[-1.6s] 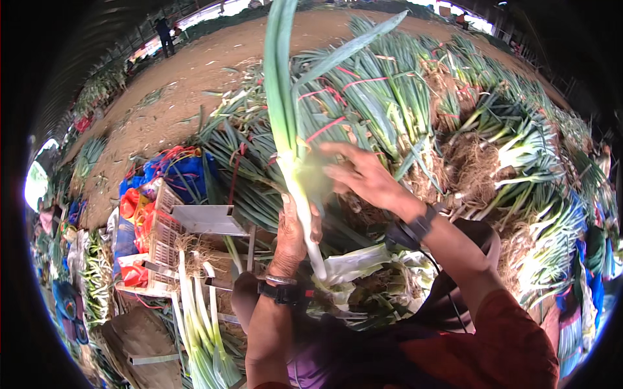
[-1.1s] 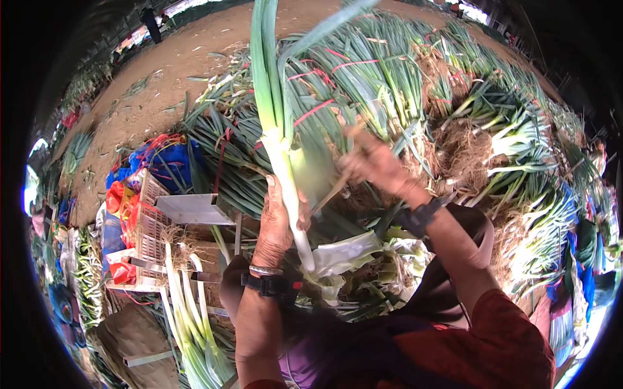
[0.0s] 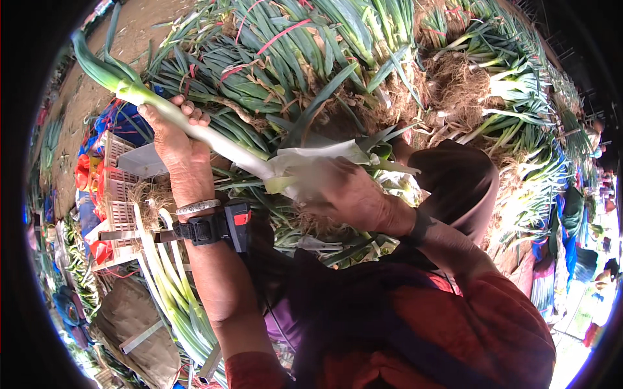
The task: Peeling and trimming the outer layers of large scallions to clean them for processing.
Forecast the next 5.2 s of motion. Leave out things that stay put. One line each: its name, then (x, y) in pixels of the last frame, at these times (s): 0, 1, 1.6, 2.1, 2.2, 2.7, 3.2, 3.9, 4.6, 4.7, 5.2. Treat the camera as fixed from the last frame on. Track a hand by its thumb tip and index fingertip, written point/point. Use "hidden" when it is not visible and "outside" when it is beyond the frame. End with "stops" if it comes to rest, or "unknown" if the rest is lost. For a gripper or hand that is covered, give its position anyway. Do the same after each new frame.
large scallion with thick white stalk and few leaves: (167, 110) (135, 156) (142, 148) (154, 138) (156, 134) (160, 129) (158, 128) (158, 143) (159, 133) (156, 132) (169, 125)
left hand: (140, 108)/(181, 100) (109, 149)/(134, 141) (115, 143)/(143, 132) (132, 127)/(159, 122) (133, 122)/(161, 119) (133, 120)/(165, 113) (126, 125)/(167, 111) (107, 144)/(156, 96) (131, 121)/(166, 118) (137, 117)/(168, 118) (151, 106)/(181, 103)
right hand: (306, 206)/(305, 172) (278, 181)/(277, 159) (278, 170)/(277, 156) (287, 185)/(292, 177) (288, 190)/(291, 182) (295, 191)/(292, 180) (277, 198)/(281, 183) (289, 183)/(281, 179) (288, 194)/(281, 186) (289, 191)/(282, 183) (293, 194)/(283, 184)

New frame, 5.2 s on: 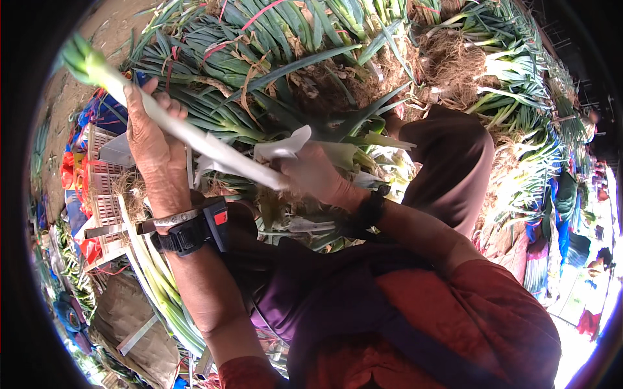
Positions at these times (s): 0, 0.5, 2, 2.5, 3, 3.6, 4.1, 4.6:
large scallion with thick white stalk and few leaves: (144, 103) (143, 104) (144, 58) (136, 57) (146, 48) (141, 83) (143, 67) (103, 142)
left hand: (124, 84)/(157, 78) (111, 96)/(160, 86) (142, 85)/(185, 91) (134, 96)/(188, 90) (131, 99)/(188, 99) (143, 92)/(180, 93) (145, 91)/(189, 95) (87, 150)/(116, 109)
right hand: (281, 170)/(270, 160) (273, 211)/(272, 187) (281, 210)/(269, 195) (296, 211)/(278, 201) (298, 216)/(279, 204) (296, 194)/(287, 185) (295, 207)/(280, 200) (286, 189)/(273, 173)

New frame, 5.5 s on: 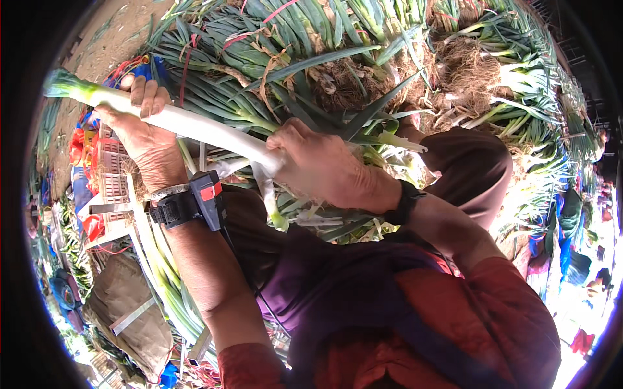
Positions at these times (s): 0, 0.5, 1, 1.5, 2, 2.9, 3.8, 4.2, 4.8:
large scallion with thick white stalk and few leaves: (156, 113) (153, 113) (148, 124) (150, 120) (155, 93) (156, 91) (119, 92) (99, 90) (191, 30)
left hand: (90, 114)/(130, 83) (103, 111)/(139, 85) (95, 136)/(125, 105) (109, 120)/(143, 94) (124, 86)/(144, 69) (126, 82)/(144, 66) (110, 107)/(134, 81) (108, 114)/(132, 75) (220, 51)/(229, 47)
right hand: (285, 170)/(279, 144) (279, 156)/(275, 135) (321, 203)/(317, 191) (284, 149)/(289, 128) (277, 155)/(284, 133) (289, 195)/(280, 186) (289, 196)/(283, 166) (341, 175)/(332, 158) (292, 191)/(290, 186)

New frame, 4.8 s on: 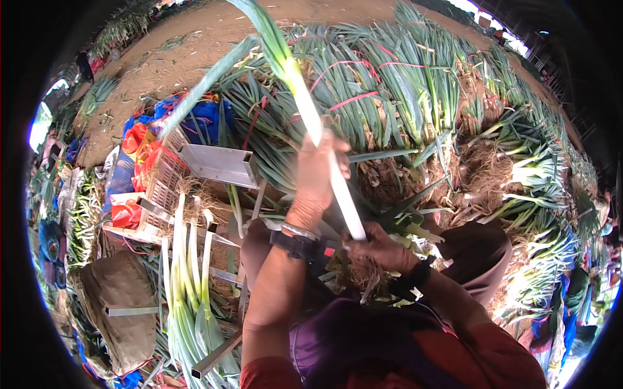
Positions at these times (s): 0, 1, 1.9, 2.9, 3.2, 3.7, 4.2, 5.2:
large scallion with thick white stalk and few leaves: (307, 109) (489, 127) hidden hidden hidden hidden hidden hidden
large scallion with a full fan of green leaves: hidden hidden (293, 173) (321, 171) (333, 179) (322, 160) (292, 164) (271, 149)
left hand: (325, 135)/(330, 134) (423, 192)/(424, 182) (262, 148)/(272, 139) (304, 156)/(303, 156) (317, 161)/(318, 161) (319, 140)/(318, 128) (282, 140)/(306, 138) (285, 140)/(277, 128)
right hand: (346, 251)/(344, 247) (421, 201)/(426, 192) (314, 184)/(312, 181) (361, 229)/(370, 219) (379, 250)/(390, 237) (354, 194)/(351, 179) (341, 207)/(341, 205) (329, 212)/(332, 204)

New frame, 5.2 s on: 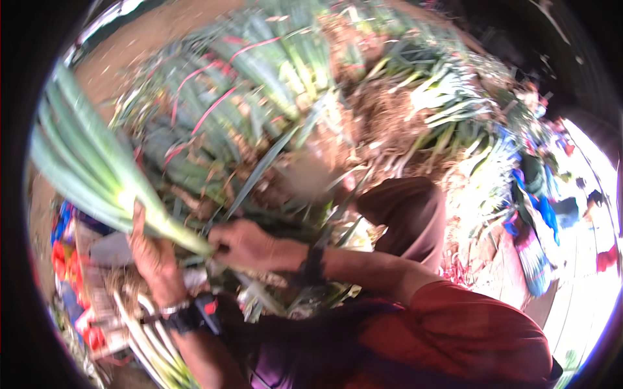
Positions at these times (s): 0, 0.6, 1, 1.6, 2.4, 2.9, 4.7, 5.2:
large scallion with a full fan of green leaves: (146, 216) (140, 228) (136, 221) (128, 230) (127, 250) (130, 246) (133, 277) (135, 278)
left hand: (146, 207)/(138, 195) (120, 192)/(131, 196) (109, 193)/(119, 199) (82, 222)/(99, 193) (76, 252)/(91, 223) (79, 253)/(92, 231) (87, 258)/(87, 213) (80, 255)/(81, 221)
right hand: (219, 256)/(217, 246) (245, 247)/(253, 237) (304, 265)/(289, 253) (249, 272)/(240, 258) (266, 257)/(259, 243) (249, 240)/(246, 233) (286, 224)/(280, 230) (270, 267)/(266, 252)

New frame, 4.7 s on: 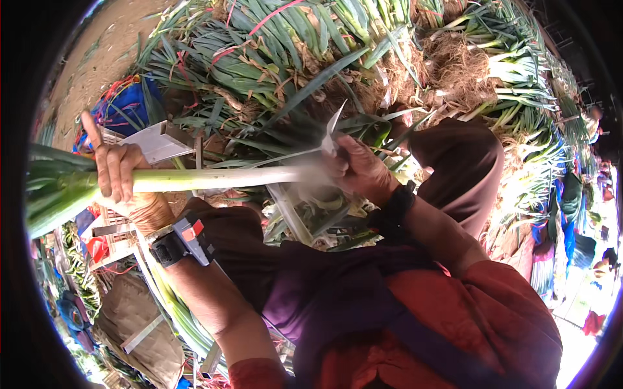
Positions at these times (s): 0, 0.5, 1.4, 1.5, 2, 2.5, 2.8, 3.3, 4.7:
large scallion with a full fan of green leaves: (144, 181) (148, 181) (146, 201) (145, 196) (147, 166) (167, 145) (159, 131) (167, 126) hidden
left hand: (91, 160)/(100, 108) (84, 159)/(92, 119) (78, 181)/(79, 138) (76, 179)/(76, 136) (72, 177)/(93, 124) (135, 105)/(138, 108) (125, 103)/(135, 111) (147, 98)/(148, 102) (165, 86)/(177, 78)
right hand: (338, 139)/(331, 144) (311, 183)/(311, 165) (353, 161)/(350, 155) (347, 143)/(344, 135) (319, 193)/(319, 176) (348, 232)/(358, 223) (375, 197)/(363, 170) (390, 224)/(378, 204) (372, 38)/(371, 38)

